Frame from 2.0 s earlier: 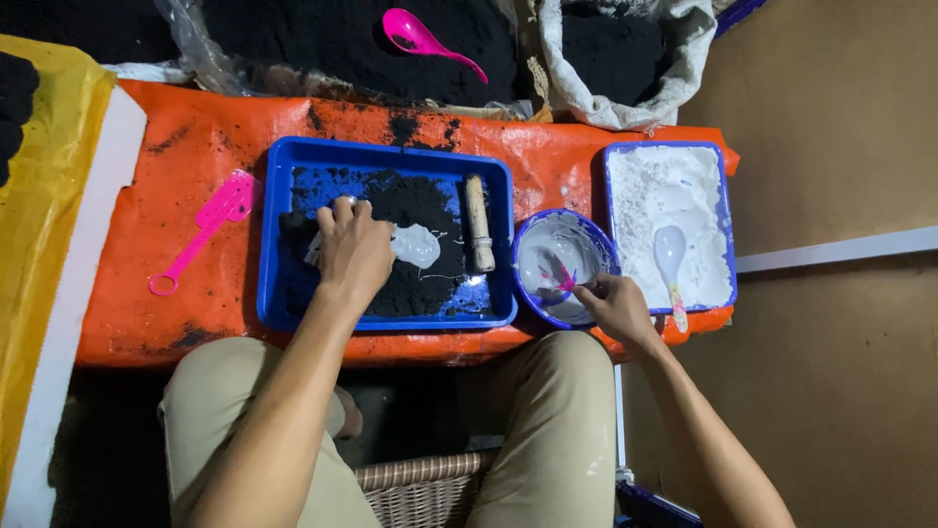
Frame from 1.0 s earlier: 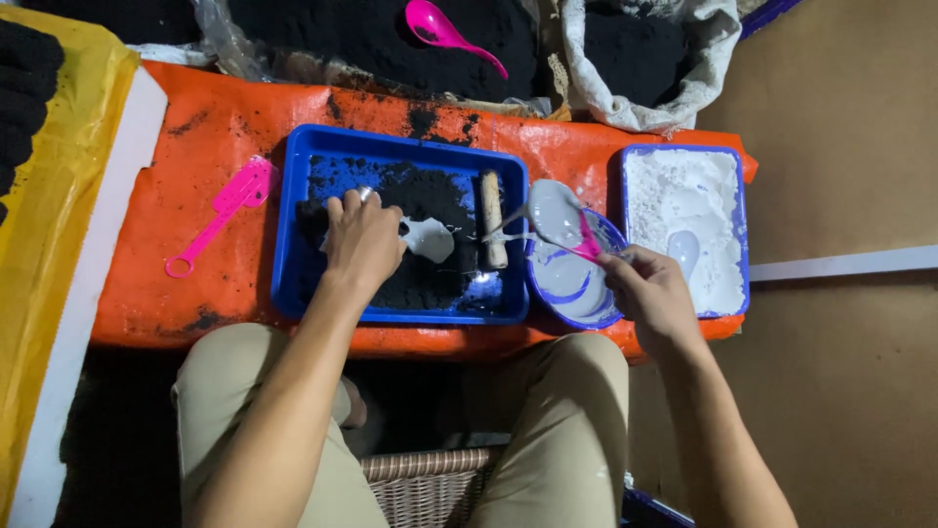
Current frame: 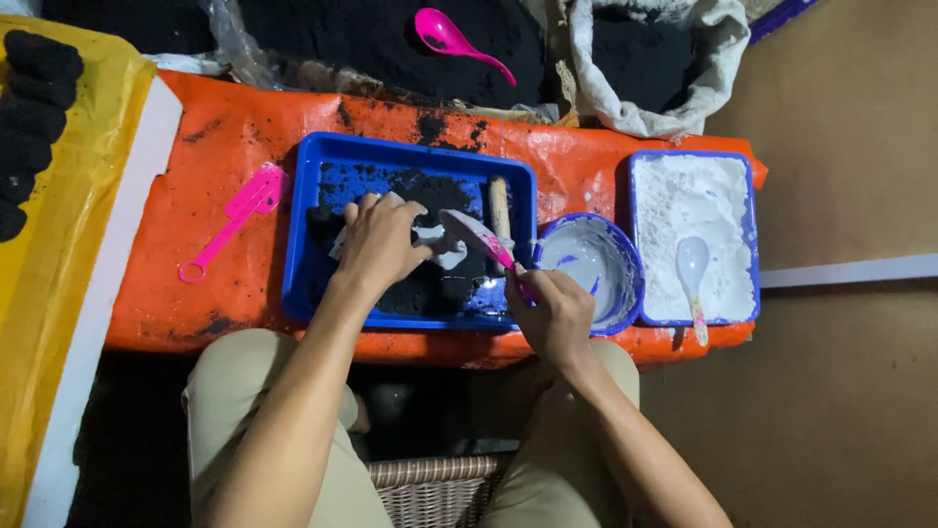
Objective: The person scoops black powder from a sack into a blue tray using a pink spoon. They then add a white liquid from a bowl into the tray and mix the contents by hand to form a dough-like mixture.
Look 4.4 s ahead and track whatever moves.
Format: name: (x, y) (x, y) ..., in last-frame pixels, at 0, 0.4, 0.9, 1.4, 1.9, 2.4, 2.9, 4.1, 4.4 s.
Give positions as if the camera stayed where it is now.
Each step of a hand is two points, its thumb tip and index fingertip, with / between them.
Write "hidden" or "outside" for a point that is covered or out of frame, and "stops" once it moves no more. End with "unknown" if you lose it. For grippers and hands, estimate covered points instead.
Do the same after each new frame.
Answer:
pink ladle coated in white paste: (487, 243) (488, 237) (474, 247) (501, 245) (536, 239) (575, 254) (583, 261) (600, 289) (600, 289)
left hand: (426, 251)/(419, 214) (438, 240)/(434, 206) (455, 236)/(443, 222) (432, 239)/(422, 215) (432, 249)/(422, 220) (432, 252)/(426, 219) (437, 256)/(430, 225) (423, 240)/(413, 213) (412, 238)/(404, 214)
right hand: (509, 269)/(518, 284) (511, 266)/(517, 279) (495, 280)/(497, 293) (514, 279)/(524, 289) (565, 271)/(557, 285) (619, 295)/(602, 319) (624, 306)/(610, 325) (486, 247)/(519, 247) (494, 243)/(511, 250)

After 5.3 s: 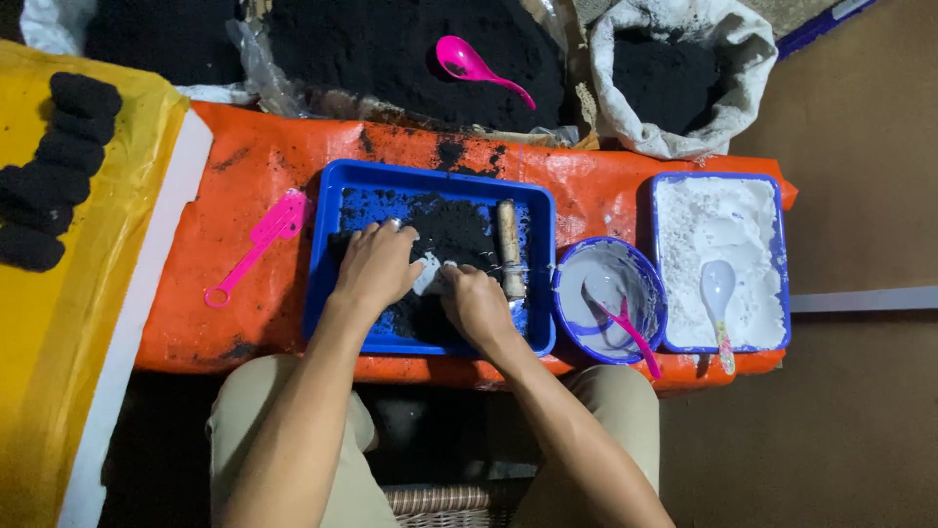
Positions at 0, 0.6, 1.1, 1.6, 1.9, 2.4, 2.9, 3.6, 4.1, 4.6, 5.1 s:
black powder dough mixture: (438, 264) (438, 265) (440, 265) (431, 265) (429, 265) (421, 263) (443, 273) (453, 269) (458, 252) (475, 271) (470, 269)
left hand: (424, 260)/(412, 238) (417, 296)/(437, 242) (420, 252)/(423, 257) (407, 258)/(405, 257) (402, 252)/(397, 258) (393, 244)/(392, 251) (431, 317)/(422, 263) (434, 264)/(425, 267) (452, 268)/(438, 247) (460, 286)/(457, 246) (448, 271)/(459, 248)
right hand: (444, 294)/(444, 280) (437, 284)/(430, 272) (446, 292)/(441, 256) (445, 271)/(440, 256) (441, 261)/(437, 251) (424, 285)/(414, 237) (461, 283)/(467, 230) (472, 258)/(465, 237) (463, 244)/(458, 231) (477, 251)/(464, 256) (470, 279)/(465, 246)

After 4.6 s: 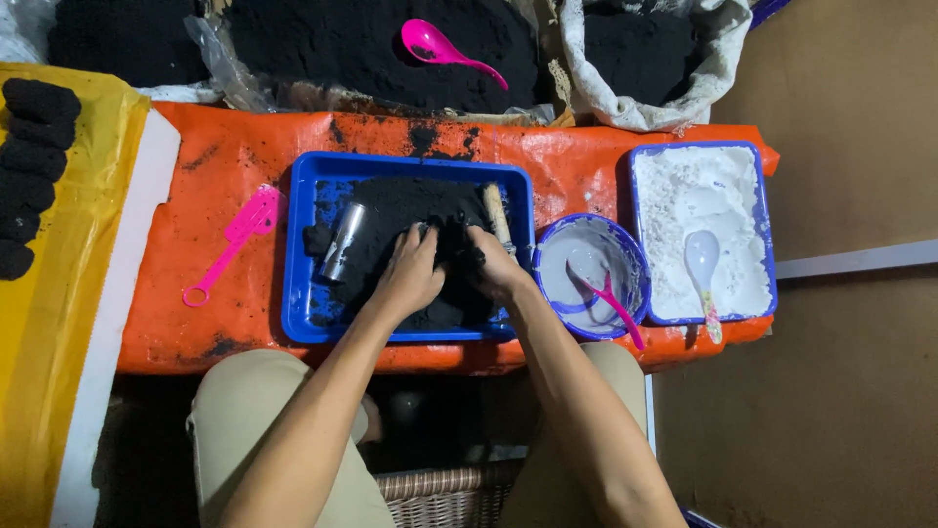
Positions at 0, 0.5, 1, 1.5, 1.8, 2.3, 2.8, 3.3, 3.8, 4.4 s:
black powder dough mixture: (451, 252) (447, 251) (450, 253) (462, 261) (454, 262) (450, 260) (412, 258) (415, 256) (419, 260) (451, 255)
left hand: (437, 268)/(433, 229) (427, 255)/(436, 232) (440, 280)/(440, 242) (450, 258)/(449, 256) (433, 254)/(430, 243) (441, 260)/(437, 250) (402, 261)/(400, 252) (392, 260)/(389, 249) (400, 281)/(390, 255) (450, 281)/(445, 252)
right hand: (455, 233)/(444, 240) (448, 261)/(442, 229) (451, 244)/(462, 212) (481, 222)/(479, 244) (472, 202)/(446, 225) (472, 242)/(452, 247) (411, 303)/(409, 243) (429, 242)/(421, 227) (436, 248)/(431, 236) (463, 241)/(443, 246)

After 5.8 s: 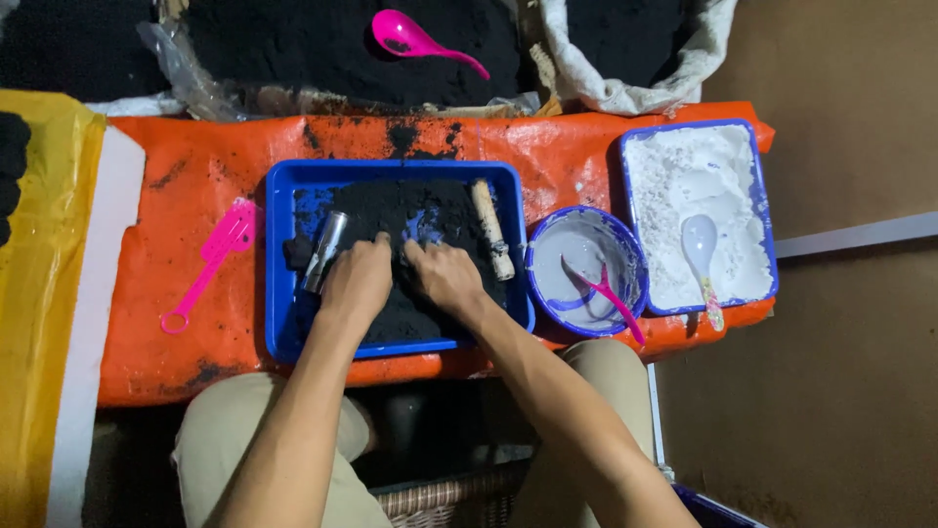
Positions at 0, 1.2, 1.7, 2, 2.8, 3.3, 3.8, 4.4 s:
wooden dowel: (492, 230) (492, 230) (492, 230) (492, 230) (492, 230) (492, 230) (483, 217) (338, 225)
black powder dough mixture: (403, 264) (391, 257) (426, 237) (452, 248) (431, 248) (413, 253) (432, 258) (417, 271)
left hand: (374, 263)/(378, 236) (355, 255)/(357, 258) (420, 245)/(407, 239) (450, 249)/(412, 227) (432, 252)/(405, 277) (384, 263)/(388, 230) (409, 263)/(412, 243) (304, 271)/(298, 262)
right hand: (414, 265)/(407, 249) (398, 284)/(390, 231) (434, 230)/(431, 224) (454, 218)/(433, 234) (432, 261)/(445, 237) (439, 239)/(426, 227) (493, 221)/(497, 205) (334, 229)/(353, 223)

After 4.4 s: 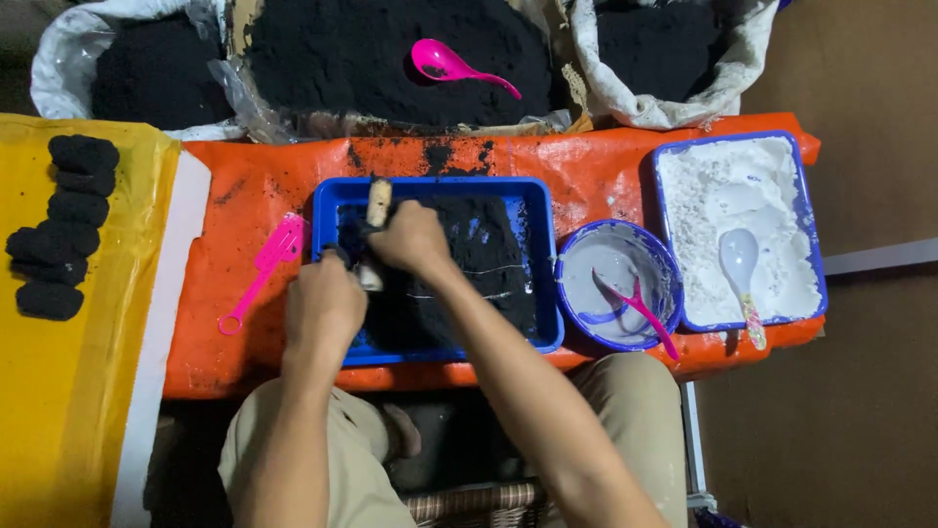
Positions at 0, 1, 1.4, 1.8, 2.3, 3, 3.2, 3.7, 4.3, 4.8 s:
wooden dowel: (375, 235) (349, 248) stops
black powder dough mixture: (447, 279) (419, 278) (448, 270) (455, 269) (464, 261) (481, 262) (476, 260) (443, 272) (454, 269) (476, 266)
left hand: (343, 277)/(338, 268) (398, 309)/(386, 280) (443, 323)/(422, 267) (436, 279)/(426, 260) (464, 288)/(438, 261) (466, 254)/(456, 263) (469, 270)/(455, 244) (430, 297)/(422, 259) (438, 273)/(435, 252) (470, 301)/(467, 261)
right hand: (371, 238)/(388, 233) (424, 311)/(414, 258) (473, 261)/(467, 238) (470, 256)/(474, 250) (473, 266)/(474, 228) (493, 263)/(493, 244) (482, 267)/(489, 243) (453, 278)/(439, 255) (473, 268)/(467, 237) (483, 263)/(473, 234)

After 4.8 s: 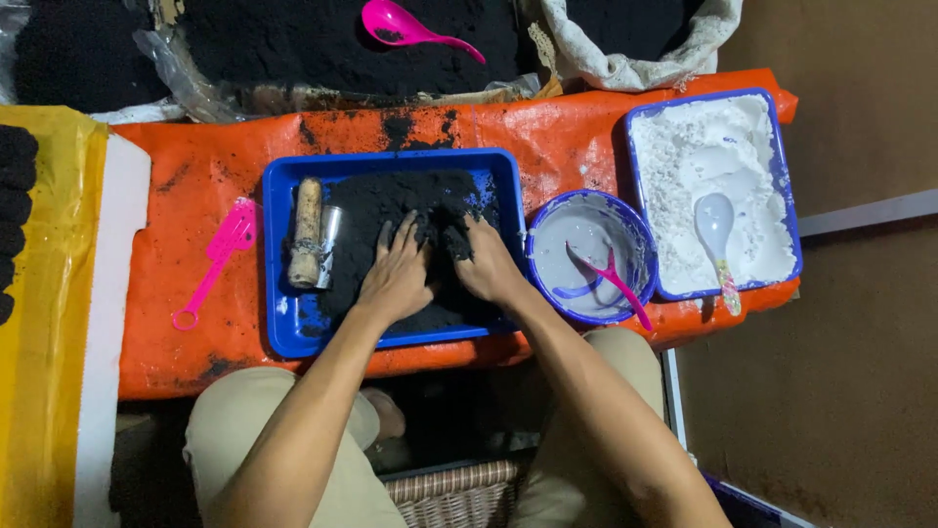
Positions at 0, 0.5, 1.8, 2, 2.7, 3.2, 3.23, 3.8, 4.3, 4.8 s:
black powder dough mixture: (441, 246) (450, 251) (456, 240) (452, 245) (447, 239) (440, 243) (439, 243) (446, 246) (463, 249) (462, 251)
left hand: (437, 283)/(433, 241) (434, 242)/(428, 247) (460, 261)/(442, 235) (446, 264)/(433, 217) (433, 222)/(419, 207) (427, 248)/(432, 248) (425, 246)/(429, 247) (431, 246)/(419, 266) (457, 242)/(441, 229) (465, 261)/(450, 261)
right hand: (448, 243)/(437, 213) (465, 281)/(458, 234) (454, 244)/(452, 228) (450, 242)/(448, 226) (453, 254)/(455, 238) (443, 242)/(453, 231) (442, 243)/(453, 230) (440, 231)/(448, 224) (479, 196)/(460, 208) (498, 185)/(460, 209)

